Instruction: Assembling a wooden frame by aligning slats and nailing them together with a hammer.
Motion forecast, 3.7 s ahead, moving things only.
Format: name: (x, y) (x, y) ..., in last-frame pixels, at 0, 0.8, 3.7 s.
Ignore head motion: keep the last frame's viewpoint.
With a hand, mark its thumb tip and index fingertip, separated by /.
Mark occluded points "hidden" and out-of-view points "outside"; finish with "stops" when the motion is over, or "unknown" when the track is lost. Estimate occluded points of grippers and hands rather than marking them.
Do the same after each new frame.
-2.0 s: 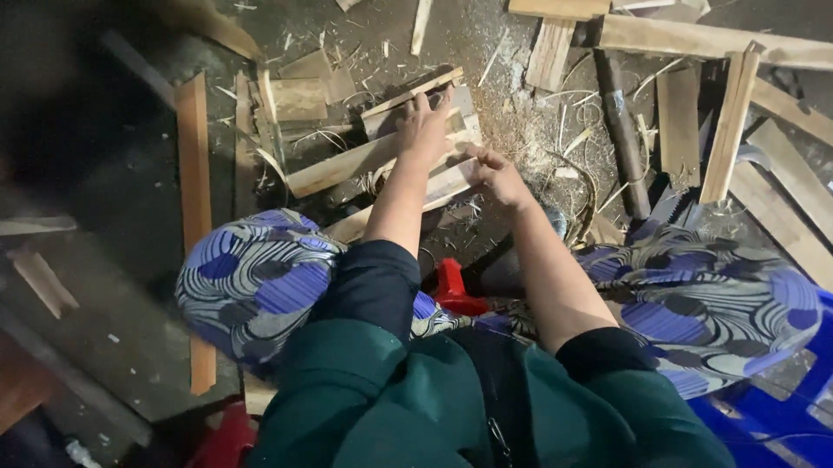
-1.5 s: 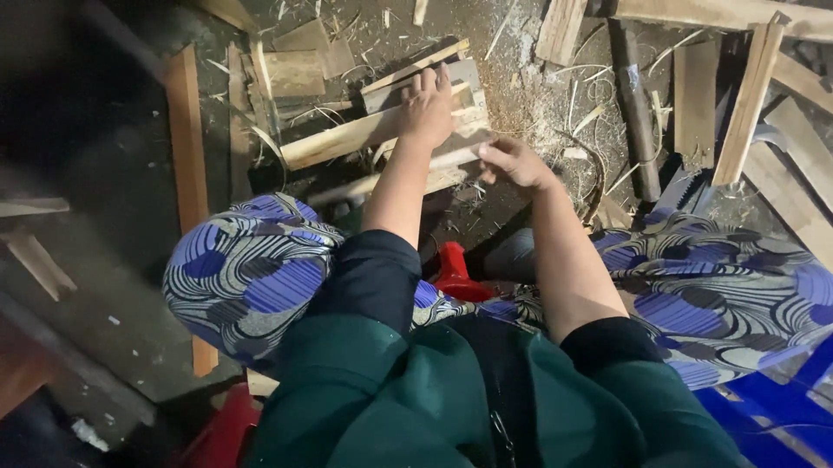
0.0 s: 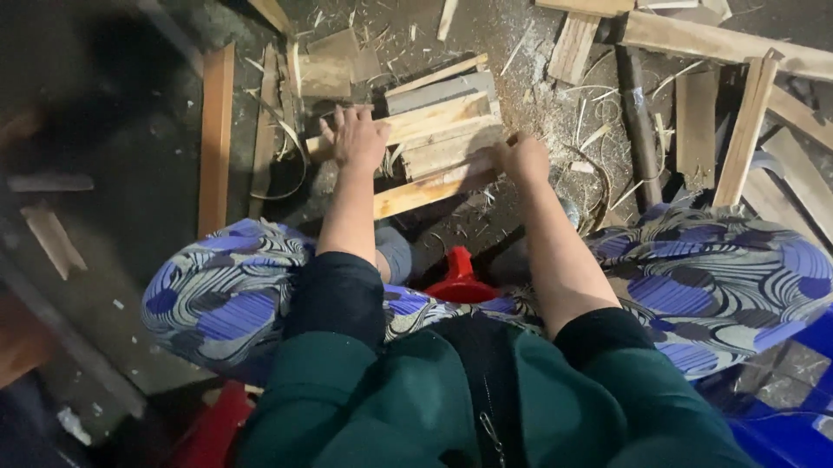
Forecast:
thick pale wooden slat: (397, 127) (399, 110) (402, 108)
left hand: (384, 123)/(371, 111) (389, 105)/(374, 109) (413, 128)/(401, 101)
right hand: (492, 148)/(503, 148) (483, 140)/(480, 130) (597, 99)/(613, 76)

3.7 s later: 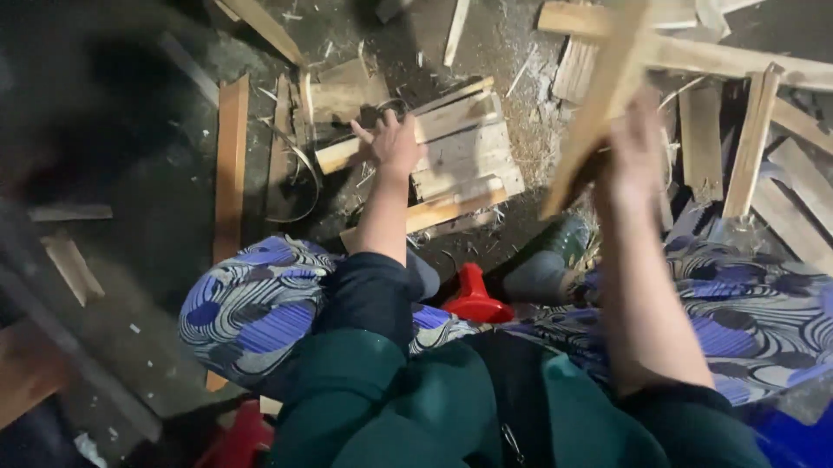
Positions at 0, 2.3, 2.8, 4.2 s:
left hand: (425, 148)/(412, 122) (410, 130)/(400, 123) stops

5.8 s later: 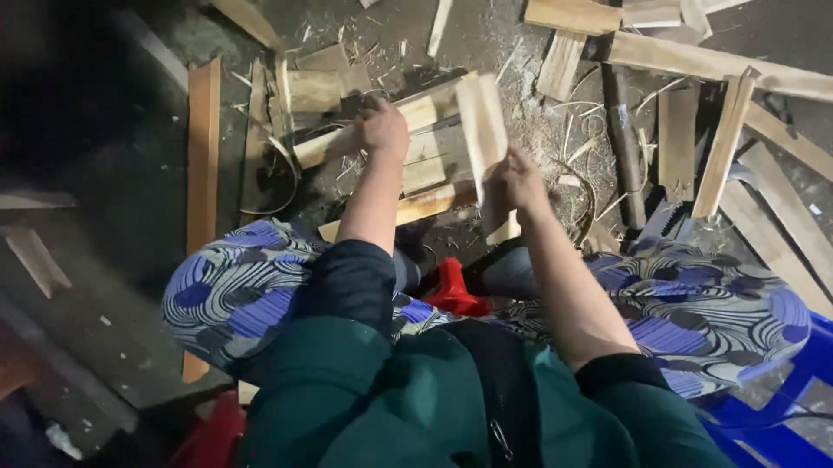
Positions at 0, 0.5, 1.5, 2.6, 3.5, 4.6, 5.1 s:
thick pale wooden slat: (377, 126) (378, 125) (370, 118) (374, 118) (360, 118) (370, 139) (370, 141)
wooden slat with orange stain: (406, 209) (406, 209) (389, 208) (407, 221) stops
short flat wooden slat: (488, 156) (470, 152) (465, 148) (460, 149) (462, 150) (466, 165) (464, 166)
left hand: (390, 111)/(383, 106) (394, 121)/(388, 101) (435, 202)/(439, 190) (357, 134)/(357, 99) (401, 123)/(404, 95) (419, 117)/(441, 105) (434, 123)/(438, 99)
right hand: (500, 172)/(505, 137) (480, 165)/(488, 134) (485, 166)/(483, 134) (473, 166)/(479, 133) (477, 168)/(479, 134) (479, 182)/(481, 151) (480, 184)/(482, 152)

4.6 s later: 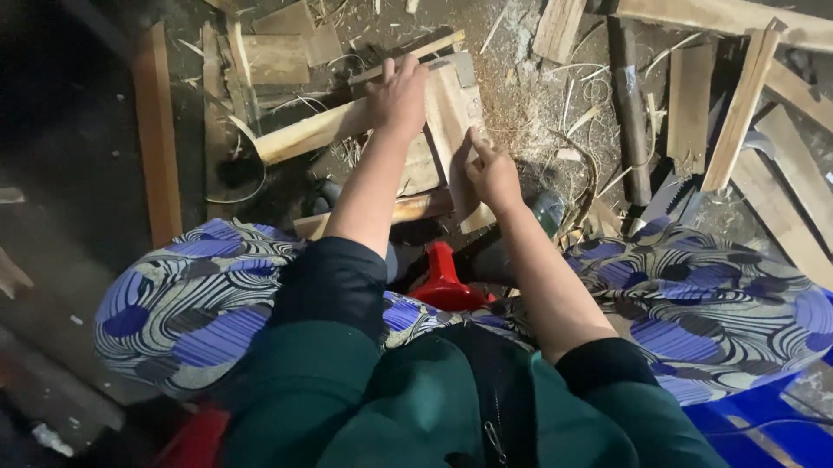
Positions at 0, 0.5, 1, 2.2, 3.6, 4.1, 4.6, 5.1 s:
short flat wooden slat: (457, 147) (455, 149) (461, 153) (456, 151) (456, 143) (459, 146) (456, 146) (469, 129)
left hand: (403, 95)/(427, 79) (420, 101)/(423, 72) (424, 99)/(419, 78) (431, 112)/(417, 74) (434, 108)/(420, 68) (436, 106)/(423, 67) (429, 106)/(418, 75) (420, 75)/(418, 77)
right hand: (471, 166)/(473, 131) (473, 168)/(474, 132) (467, 165)/(466, 138) (463, 160)/(460, 131) (474, 161)/(470, 127) (474, 161)/(472, 124) (463, 162)/(466, 127) (587, 5)/outside

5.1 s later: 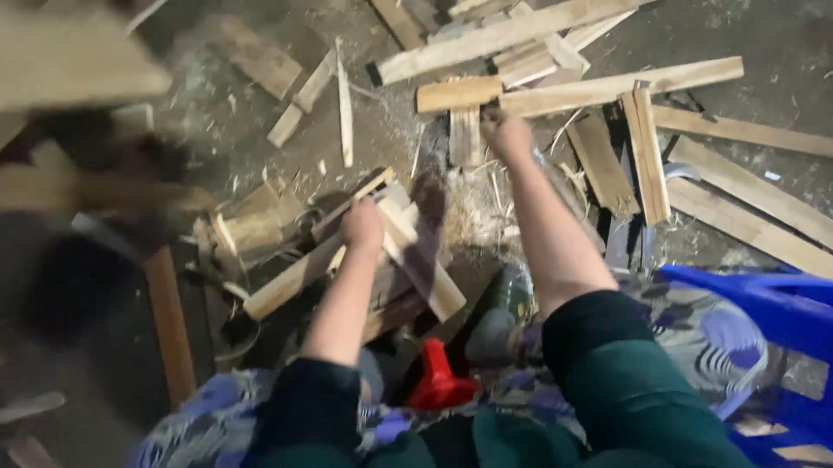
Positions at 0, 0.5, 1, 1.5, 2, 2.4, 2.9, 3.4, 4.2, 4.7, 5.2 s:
blue-rimmed bowl of nails: hidden outside outside (525, 18) (492, 154) (470, 136) stops
left hand: (369, 210)/(369, 211) (357, 240)/(350, 235) (365, 244)/(356, 231) (368, 227)/(363, 219) (364, 213)/(363, 201) (364, 211)/(369, 201) (361, 214)/(368, 203) (378, 215)/(368, 205) (361, 214)/(369, 202) (365, 215)/(369, 202) (376, 215)/(369, 206)
right hand: (479, 125)/(488, 112) outside outside (541, 29)/(542, 27) (505, 153)/(509, 148) (485, 148)/(493, 141) (473, 132)/(480, 131) (468, 137)/(480, 125) (419, 174)/(415, 179) (401, 190)/(399, 186) (477, 141)/(475, 140)

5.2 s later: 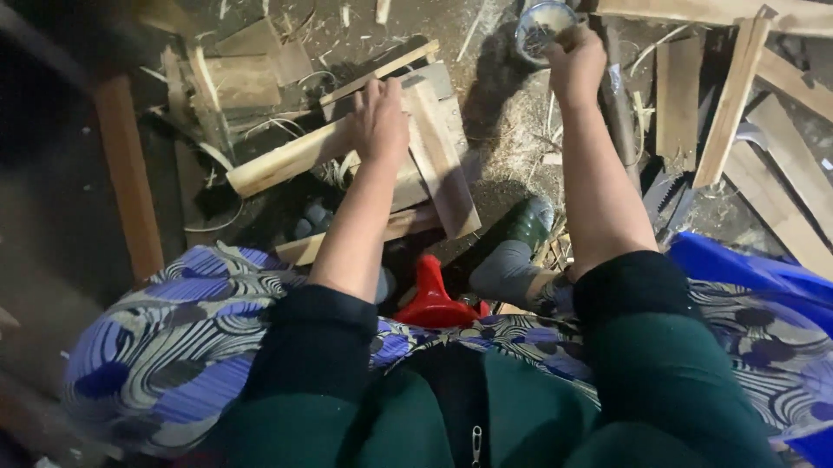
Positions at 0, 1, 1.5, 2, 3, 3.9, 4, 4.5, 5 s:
thick pale wooden slat: (318, 148) (322, 141) (324, 143) (327, 144) (324, 133) (328, 133) stops
left hand: (403, 113)/(398, 98) (402, 109)/(400, 93) (405, 110)/(402, 70) (383, 109)/(400, 83) (400, 101)/(397, 87) (415, 90)/(403, 69) (418, 87)/(416, 79) (425, 94)/(422, 89) (428, 88)/(421, 92)

